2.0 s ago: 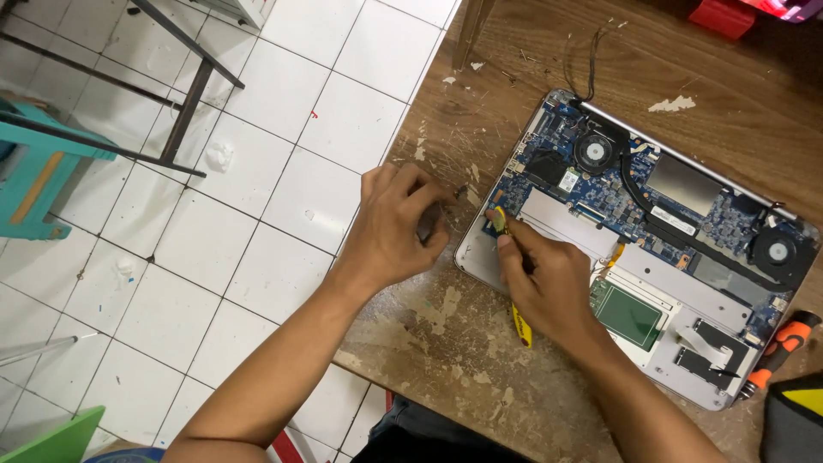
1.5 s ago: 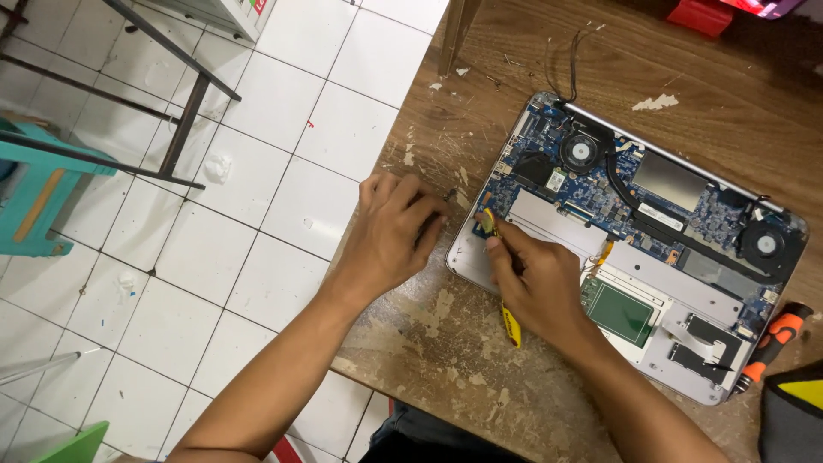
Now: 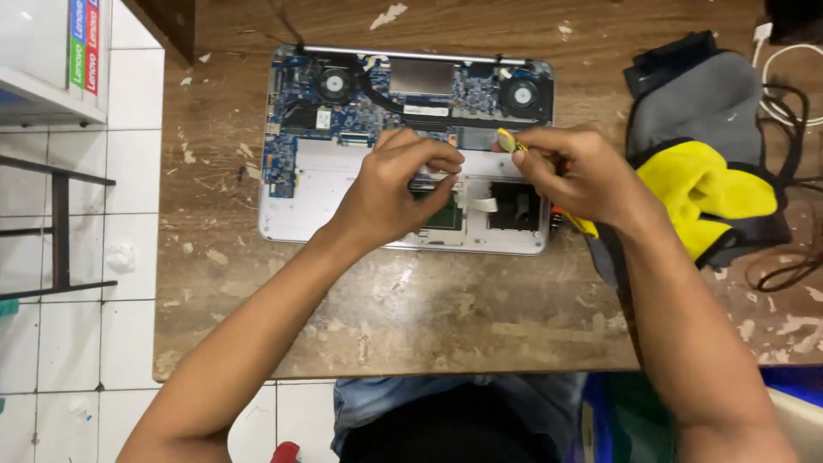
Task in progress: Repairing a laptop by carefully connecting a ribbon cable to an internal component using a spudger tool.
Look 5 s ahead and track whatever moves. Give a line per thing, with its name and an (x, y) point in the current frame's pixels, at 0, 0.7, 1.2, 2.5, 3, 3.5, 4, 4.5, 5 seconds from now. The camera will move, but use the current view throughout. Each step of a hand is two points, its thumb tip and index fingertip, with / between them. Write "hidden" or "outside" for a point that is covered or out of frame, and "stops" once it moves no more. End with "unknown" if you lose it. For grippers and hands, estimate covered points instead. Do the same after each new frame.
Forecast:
yellow spudger tool: (547, 180) (540, 179) (566, 189) (581, 175) (576, 172) (571, 175) (551, 192) (527, 182) (506, 173)
black component with white ribbon cable: (513, 206) (513, 206) (513, 206) (558, 216) (541, 219) (557, 215) (528, 216) (513, 223) (477, 211)
opened silver laptop: (408, 148) (408, 148) (408, 148) (408, 148) (408, 148) (408, 148) (408, 148) (435, 153) (462, 91)
left hand: (449, 181)/(460, 164) (486, 178)/(503, 166) (517, 207)/(495, 197) (550, 216)/(534, 193) (526, 235)/(535, 202) (540, 206)/(530, 207) (524, 143)/(520, 166) (505, 144)/(507, 172) (457, 148)/(460, 160)
right hand: (524, 158)/(507, 150) (523, 174)/(516, 168) (549, 173)/(533, 146) (573, 176)/(579, 179) (576, 174)/(576, 178) (571, 180)/(567, 174) (542, 228)/(551, 201) (462, 255)/(507, 232) (514, 201)/(502, 140)

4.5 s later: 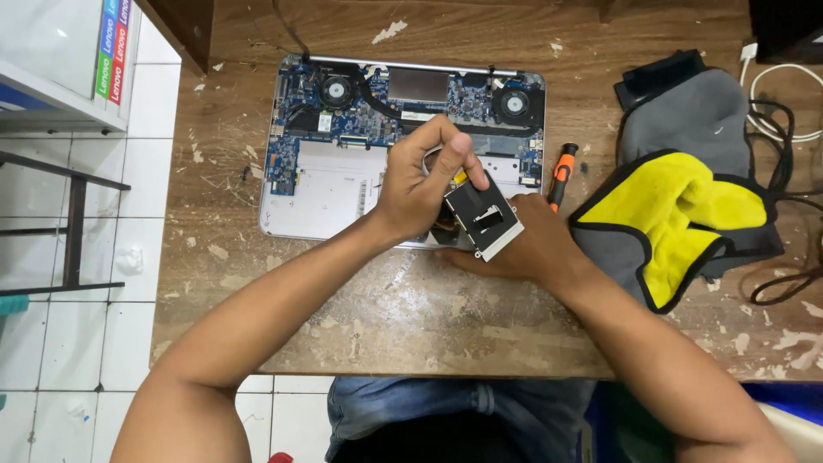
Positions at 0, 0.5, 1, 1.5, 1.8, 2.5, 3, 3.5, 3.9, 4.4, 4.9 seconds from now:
yellow spudger tool: (503, 176) (481, 168) (527, 167) (497, 180) (492, 184) (521, 185) (534, 186) (508, 208) (515, 201) (508, 206) (526, 186)
black component with white ribbon cable: (484, 215) (447, 205) (450, 199) (450, 198) (442, 192) (448, 200) (453, 204) (449, 204) (446, 207) (441, 211) (441, 202)
opened silver laptop: (404, 152) (428, 88) stops
left hand: (466, 132)/(473, 162) (422, 142)/(427, 155) (470, 190)/(454, 149) (461, 178)/(461, 155) (469, 189)/(468, 175) (465, 191)/(474, 176) (467, 198)/(475, 184) (461, 203)/(469, 192) (462, 204)/(470, 195) (458, 213)/(464, 201) (460, 208)/(471, 195)
right hand: (441, 255)/(486, 228) (492, 196)/(474, 135) (529, 179)/(520, 154) (506, 180)/(503, 187) (494, 183)/(489, 185) (485, 187)/(512, 195) (497, 188)/(525, 202) (470, 219)/(505, 217) (474, 207)/(510, 213) (474, 207)/(508, 211) (491, 190)/(525, 197)

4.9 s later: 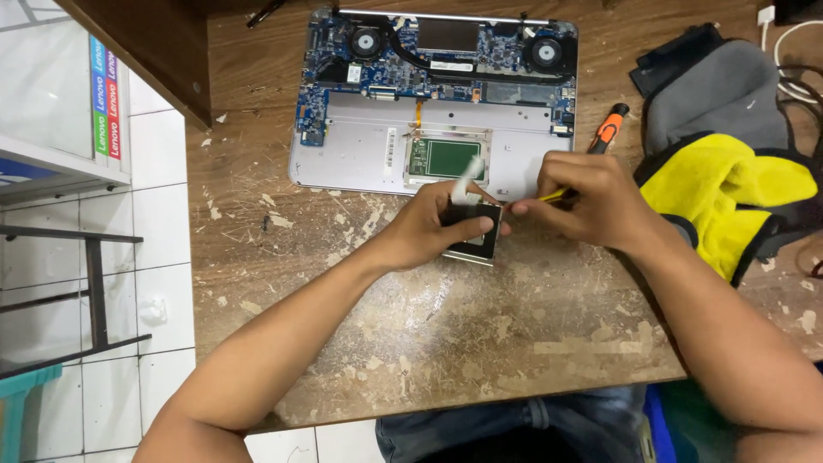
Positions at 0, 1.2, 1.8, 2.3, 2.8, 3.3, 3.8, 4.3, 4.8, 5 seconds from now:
yellow spudger tool: (552, 195) (546, 195) (538, 209) (553, 184) (553, 197) (555, 206) (536, 214) (536, 225) (546, 197) (535, 227)
black component with white ribbon cable: (472, 231) (470, 225) (470, 221) (476, 223) (477, 223) (479, 225) (484, 249) (478, 233) stops
left hand: (491, 233)/(499, 217) (491, 216)/(496, 205) (490, 214)/(490, 206) (483, 216)/(479, 200) (489, 221)/(483, 203) (492, 227)/(480, 203) (492, 258)/(487, 232) (494, 240)/(496, 216) stops
right hand: (516, 205)/(552, 206) (509, 193)/(539, 203) (503, 213)/(531, 217) (520, 176)/(536, 190) (514, 197)/(540, 206) (511, 219)/(530, 223) (493, 218)/(511, 219) (499, 234)/(521, 230) (508, 194)/(524, 199) (497, 240)/(516, 232)

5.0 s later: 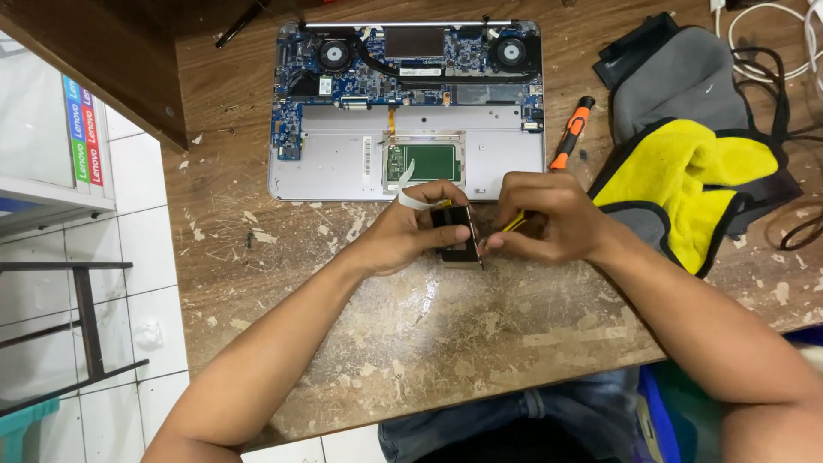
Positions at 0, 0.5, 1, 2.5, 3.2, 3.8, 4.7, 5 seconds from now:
yellow spudger tool: (513, 224) (520, 194) (516, 206) (508, 209) (517, 214) (517, 214) (537, 190) (539, 200)
black component with white ribbon cable: (457, 235) (459, 243) (462, 235) (463, 219) (461, 231) (460, 234) (457, 227) (458, 225)
left hand: (470, 241)/(472, 216) (472, 240)/(480, 210) (466, 230)/(472, 200) (464, 232)/(478, 180) (473, 241)/(480, 200) (473, 247)/(473, 217) (472, 241)/(472, 229) (475, 239)/(486, 233)
right hand: (477, 239)/(496, 230) (485, 190)/(502, 195) (483, 208)/(506, 206) (475, 213)/(501, 212) (481, 223)/(509, 221) (479, 223)/(507, 221) (499, 187)/(523, 196) (499, 206)/(534, 211)

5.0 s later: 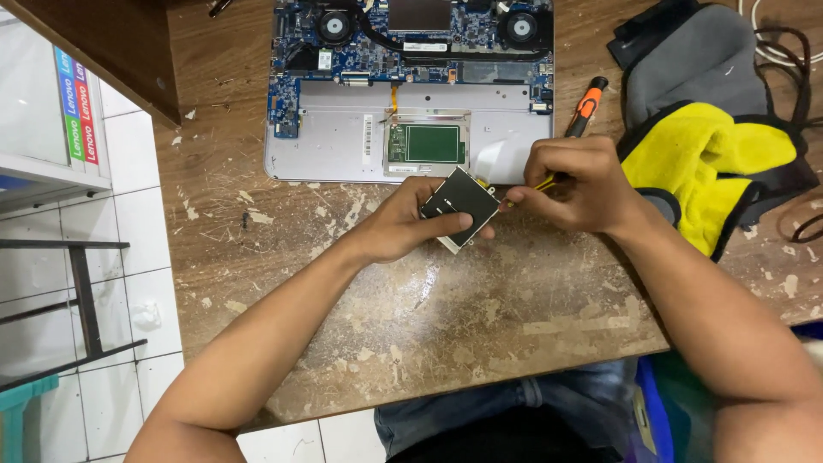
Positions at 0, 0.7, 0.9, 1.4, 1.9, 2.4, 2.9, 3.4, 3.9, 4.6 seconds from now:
yellow spudger tool: (545, 184) (531, 175) (512, 180) (533, 179) (531, 184) (528, 188) (537, 185) (520, 192) (526, 185) (526, 184)
left hand: (478, 223)/(490, 217) (472, 207)/(482, 196) (472, 212)/(481, 163) (480, 233)/(490, 160) (480, 224)/(484, 155) (477, 229)/(484, 163) (477, 226)/(481, 162) (478, 226)/(485, 163) (480, 233)/(488, 170) (483, 234)/(494, 174)
right hand: (504, 189)/(540, 195) (498, 176)/(496, 171) (502, 180)/(491, 185) (508, 176)/(482, 153) (511, 191)/(516, 192) (510, 195)/(522, 198) (514, 196)/(527, 195) (494, 197)/(504, 199) (501, 190)/(511, 193) (494, 184)/(507, 188)

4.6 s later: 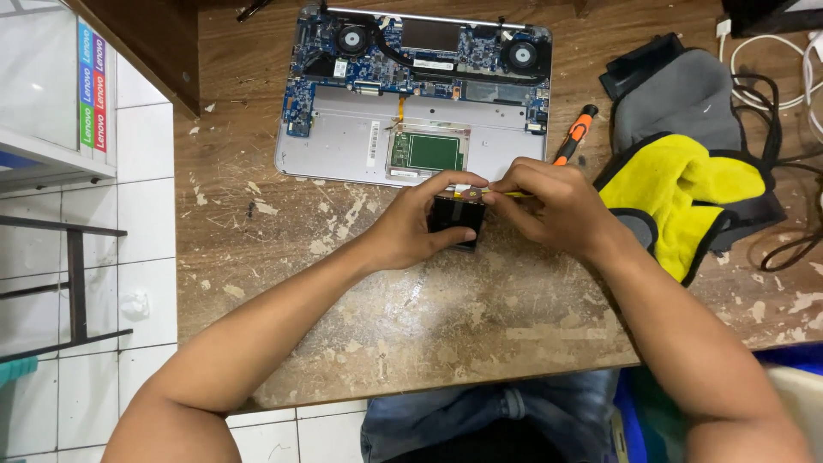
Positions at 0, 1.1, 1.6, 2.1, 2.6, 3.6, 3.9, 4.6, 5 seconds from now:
yellow spudger tool: (517, 194) (526, 193) (526, 190) (524, 193) (533, 193) (534, 191) (533, 196) stops
black component with white ribbon cable: (457, 223) (464, 221) (475, 218) stops
left hand: (473, 237)/(487, 182) (480, 237)/(489, 183) (493, 228)/(500, 176) (491, 225)/(496, 171) (491, 230)/(493, 177) (489, 239)/(485, 205) (488, 238)/(481, 211) (490, 236)/(482, 215) (487, 240)/(480, 218)
right hand: (488, 192)/(499, 197) (498, 191)/(503, 197) (499, 192)/(503, 194) (500, 197)/(503, 197) (504, 197)/(509, 200) (513, 188)/(517, 195) (511, 195)/(516, 203) (509, 191)/(520, 202) (504, 198)/(513, 209)

